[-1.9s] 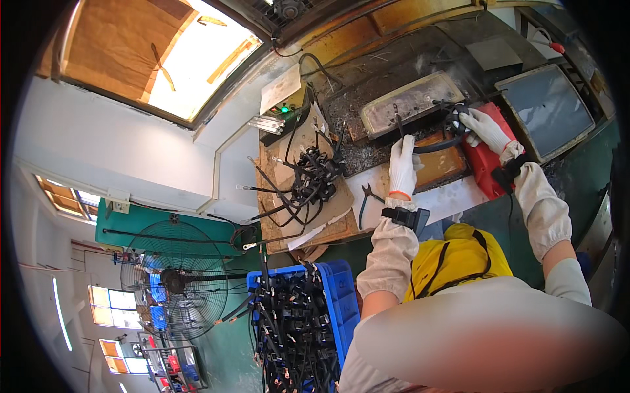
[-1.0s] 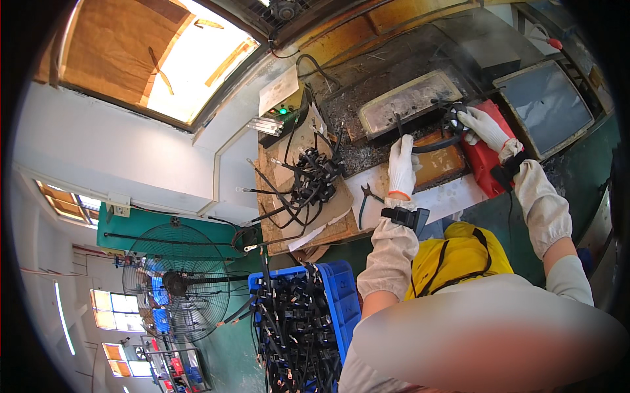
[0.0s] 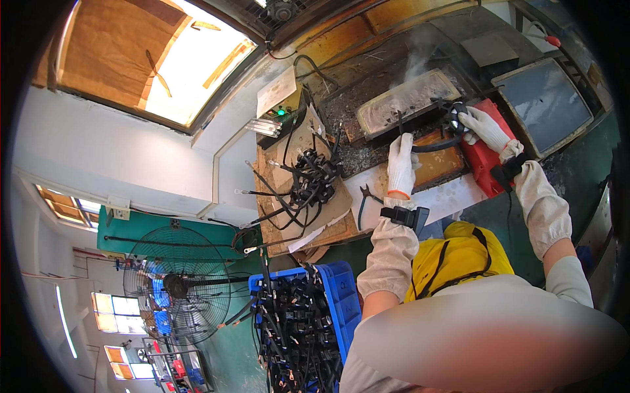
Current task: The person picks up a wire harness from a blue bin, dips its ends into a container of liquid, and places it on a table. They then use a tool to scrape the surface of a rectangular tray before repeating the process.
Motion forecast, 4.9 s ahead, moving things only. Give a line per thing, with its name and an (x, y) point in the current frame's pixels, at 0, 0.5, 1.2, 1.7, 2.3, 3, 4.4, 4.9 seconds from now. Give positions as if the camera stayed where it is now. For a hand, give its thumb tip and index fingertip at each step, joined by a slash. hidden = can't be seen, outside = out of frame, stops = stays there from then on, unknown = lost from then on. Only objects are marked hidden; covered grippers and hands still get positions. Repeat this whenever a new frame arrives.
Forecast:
black wire harness with metal lugs: (454, 123) (456, 122) (456, 124) (466, 120) (477, 118) (471, 118) (333, 192) (330, 194)
left hand: (407, 135)/(409, 136) (409, 135)/(409, 134) (412, 140)/(409, 133) (423, 145)/(410, 128) (420, 139)/(406, 130) (471, 124)/(456, 117) (337, 202)/(330, 203) (331, 206)/(326, 205)
right hand: (461, 115)/(457, 116) (464, 115)/(459, 112) (468, 118)/(462, 106) (475, 114)/(468, 105) (486, 104)/(476, 102) (487, 101)/(473, 101) stops

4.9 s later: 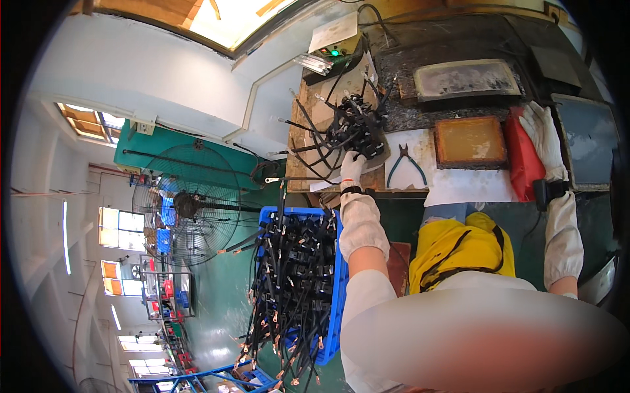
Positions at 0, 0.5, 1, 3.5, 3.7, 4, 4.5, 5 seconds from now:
black wire harness with metal lugs: hidden hidden hidden (308, 287) (303, 279) (282, 285) (353, 280) (453, 245)
left hand: (363, 156)/(359, 154) (358, 156)/(348, 155) (362, 159)/(349, 161) (297, 289)/(306, 289) (285, 292)/(296, 296) (260, 291)/(278, 298) (309, 282)/(350, 266) (401, 264)/(426, 268)

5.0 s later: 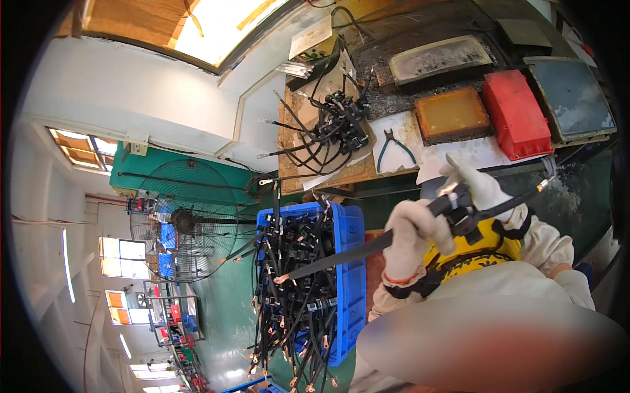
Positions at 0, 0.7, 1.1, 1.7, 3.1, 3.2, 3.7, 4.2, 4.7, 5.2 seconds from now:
black wire harness with metal lugs: (451, 206) (473, 165) (490, 144) (486, 176) (484, 154) (486, 155) (492, 99) (486, 70) stops
left hand: (398, 222)/(427, 226) (383, 200)/(393, 185) (390, 197)/(419, 195) (432, 171)/(444, 177) (440, 163)/(442, 157) (441, 163)/(442, 157) (445, 131)/(434, 114) (458, 93)/(436, 81) (462, 90)/(440, 83) (459, 85)/(439, 82)
right hand: (457, 196)/(447, 163) (474, 192)/(473, 170) (502, 157)/(503, 133) (498, 195)/(489, 156) (496, 155)/(494, 140) (498, 155)/(496, 138) (504, 105)/(499, 85) (497, 70)/(490, 60) (498, 75)/(494, 66) (494, 73)/(492, 67)

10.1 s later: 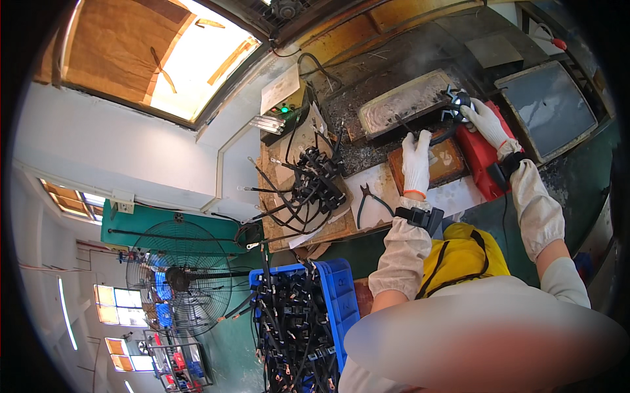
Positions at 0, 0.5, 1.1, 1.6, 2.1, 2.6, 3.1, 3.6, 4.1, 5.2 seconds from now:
black wire harness with metal lugs: (459, 108) (457, 107) (468, 110) (476, 120) (479, 121) (485, 121) (483, 122) (466, 124) (338, 198) (283, 211)
left hand: (423, 132)/(417, 133) (424, 131)/(415, 131) (432, 136)/(420, 134) (443, 149)/(422, 132) (439, 141)/(427, 124) (442, 133)/(422, 116) (482, 126)/(466, 116) (460, 125)/(448, 121) (338, 198)/(329, 199) (284, 202)/(276, 207)
right hand: (463, 107)/(462, 103) (466, 107)/(465, 101) (477, 112)/(477, 104) (484, 118)/(483, 106) (489, 123)/(490, 110) (493, 125)/(494, 112) (492, 125)/(493, 110) (490, 120)/(484, 105) (495, 115)/(484, 105) unknown

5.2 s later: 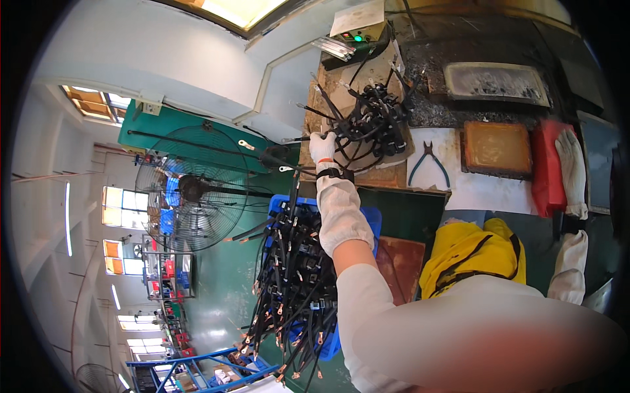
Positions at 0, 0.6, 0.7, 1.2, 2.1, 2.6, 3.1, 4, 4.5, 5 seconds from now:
black wire harness with metal lugs: (330, 140) (344, 150) (342, 150) (346, 149) stops
black wire harness with metal lugs: hidden hidden hidden hidden hidden hidden (324, 265) (281, 289) (439, 269) (470, 252)
left hand: (333, 131)/(322, 135) (344, 147)/(336, 149) (342, 147)/(334, 150) (348, 151)/(338, 150) (315, 208)/(316, 197) (331, 280)/(332, 272) (317, 271)/(323, 266) (264, 295)/(274, 289) (397, 298)/(414, 281) (427, 255)/(442, 266)

